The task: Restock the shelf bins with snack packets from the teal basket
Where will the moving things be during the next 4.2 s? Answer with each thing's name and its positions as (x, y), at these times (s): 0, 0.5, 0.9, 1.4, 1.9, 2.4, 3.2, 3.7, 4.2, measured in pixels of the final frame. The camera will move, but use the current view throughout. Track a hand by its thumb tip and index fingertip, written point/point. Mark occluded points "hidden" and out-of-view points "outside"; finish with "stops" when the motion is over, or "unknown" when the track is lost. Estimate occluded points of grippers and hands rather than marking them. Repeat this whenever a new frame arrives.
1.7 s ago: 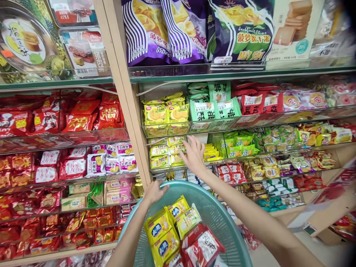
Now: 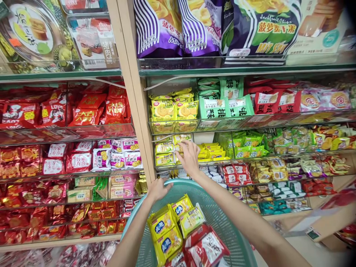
pale yellow snack packet: hidden hidden hidden (183, 140) (182, 140) (181, 143) (180, 181) (181, 204) (170, 232)
right hand: (178, 151)/(177, 144) (176, 145)/(173, 142) (178, 146)/(172, 144) (178, 144)/(172, 143) (179, 148)/(175, 147) (181, 148)/(179, 138) (183, 186)/(177, 171) (184, 216)/(174, 193) (174, 248)/(158, 220)

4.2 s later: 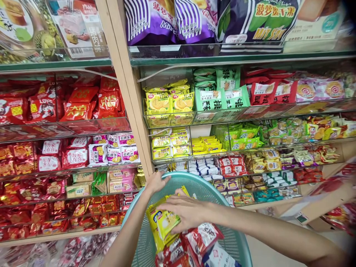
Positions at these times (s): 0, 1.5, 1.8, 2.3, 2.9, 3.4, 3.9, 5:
teal plastic basket: (186, 227) (186, 227) (186, 228) (186, 229) (187, 228) (186, 225) (185, 220) (185, 217)
pale yellow snack packet: (167, 221) (186, 208) (186, 209) (189, 210) stops
right hand: (171, 235)/(156, 211) (189, 218)/(175, 197) (191, 220)/(177, 197) (185, 200)/(181, 198) (185, 207)/(179, 204) (184, 210)/(178, 206) (181, 182)/(176, 175) (174, 131)/(173, 133)

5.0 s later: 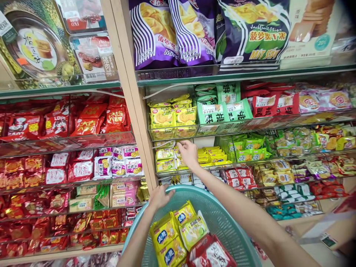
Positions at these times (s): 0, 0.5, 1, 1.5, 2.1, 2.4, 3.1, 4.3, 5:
teal plastic basket: (192, 237) (192, 238) (192, 239) (192, 238) (192, 239) (193, 239) (193, 241) (193, 242) (194, 244)

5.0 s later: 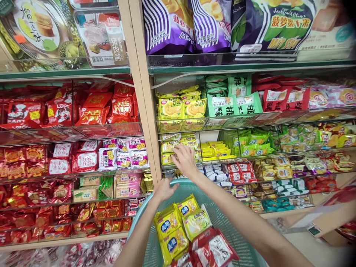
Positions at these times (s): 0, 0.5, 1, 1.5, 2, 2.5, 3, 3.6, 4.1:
yellow cracker packet with blue logo: (175, 244) (175, 244) (175, 244) (175, 244) (175, 244) (173, 240) (172, 231) (174, 203) (185, 141)
right hand: (173, 155)/(171, 150) (191, 150)/(186, 140) (192, 149)/(186, 142) (195, 148)/(189, 141) (199, 153)/(193, 144) (185, 242)/(170, 228) (178, 260)/(166, 241) (171, 212)/(167, 206) (183, 134)/(184, 134)

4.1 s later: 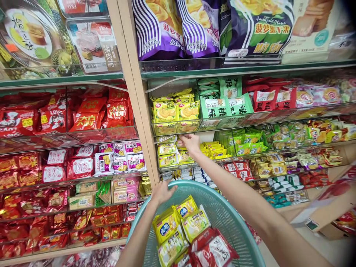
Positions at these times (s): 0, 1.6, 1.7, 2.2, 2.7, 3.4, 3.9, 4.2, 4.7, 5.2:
left hand: (177, 186)/(172, 183) (177, 186)/(172, 183) (176, 186)/(172, 183) (177, 186)/(172, 183) (177, 186)/(172, 182) (177, 186)/(172, 183) (176, 186)/(172, 183) (177, 187)/(175, 178) (178, 186)/(174, 176) (178, 185)/(172, 176)

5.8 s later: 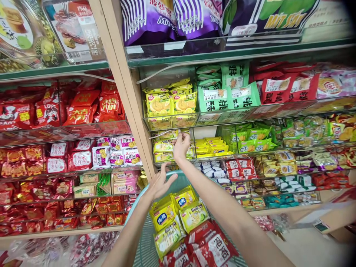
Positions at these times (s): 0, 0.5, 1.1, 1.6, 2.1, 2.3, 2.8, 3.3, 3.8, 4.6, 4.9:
pale yellow lemon biscuit packet: (173, 136) (173, 135) (176, 138) (181, 189) (168, 231) stops
left hand: (176, 174)/(170, 163) (174, 169)/(168, 154) stops
right hand: (181, 132)/(180, 134) (181, 132)/(180, 134) (188, 137)/(187, 139) (195, 181)/(195, 182) (176, 217)/(180, 217) (186, 222)/(185, 223) (198, 231)/(195, 220) outside/(210, 242) (220, 253)/(198, 242) (175, 246)/(161, 218) (171, 253)/(161, 222)

